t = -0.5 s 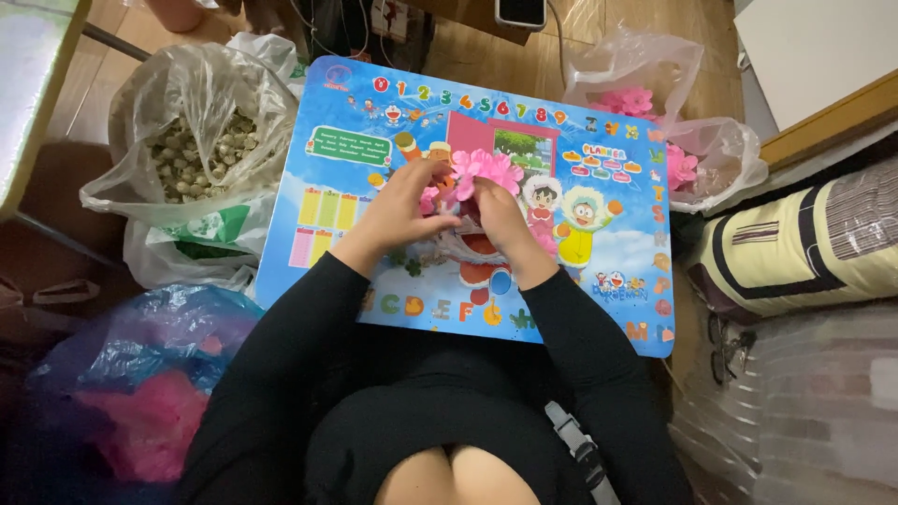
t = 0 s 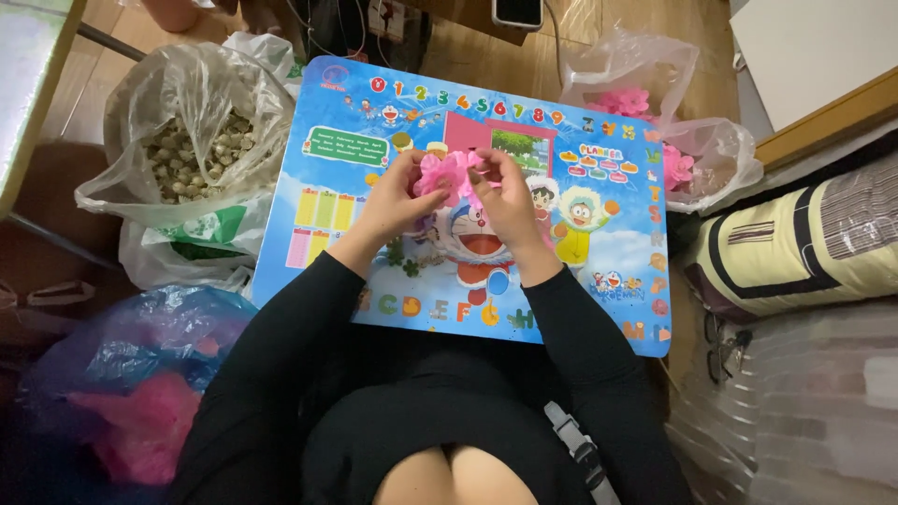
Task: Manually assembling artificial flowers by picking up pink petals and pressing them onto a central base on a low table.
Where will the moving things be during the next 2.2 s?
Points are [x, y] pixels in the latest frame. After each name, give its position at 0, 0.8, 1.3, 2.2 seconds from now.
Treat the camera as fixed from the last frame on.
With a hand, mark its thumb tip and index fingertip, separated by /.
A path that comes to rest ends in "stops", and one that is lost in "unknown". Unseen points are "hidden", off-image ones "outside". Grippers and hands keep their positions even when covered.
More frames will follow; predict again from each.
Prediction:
pink fabric petal layer: [446, 177] [458, 215] [591, 159] hidden
left hand: [448, 197]/[437, 165] [416, 162]/[416, 150] [419, 166]/[422, 162] [441, 241]/[440, 223]
right hand: [468, 171]/[476, 153] [470, 212]/[468, 203] [611, 165]/[606, 165] [518, 173]/[538, 129]

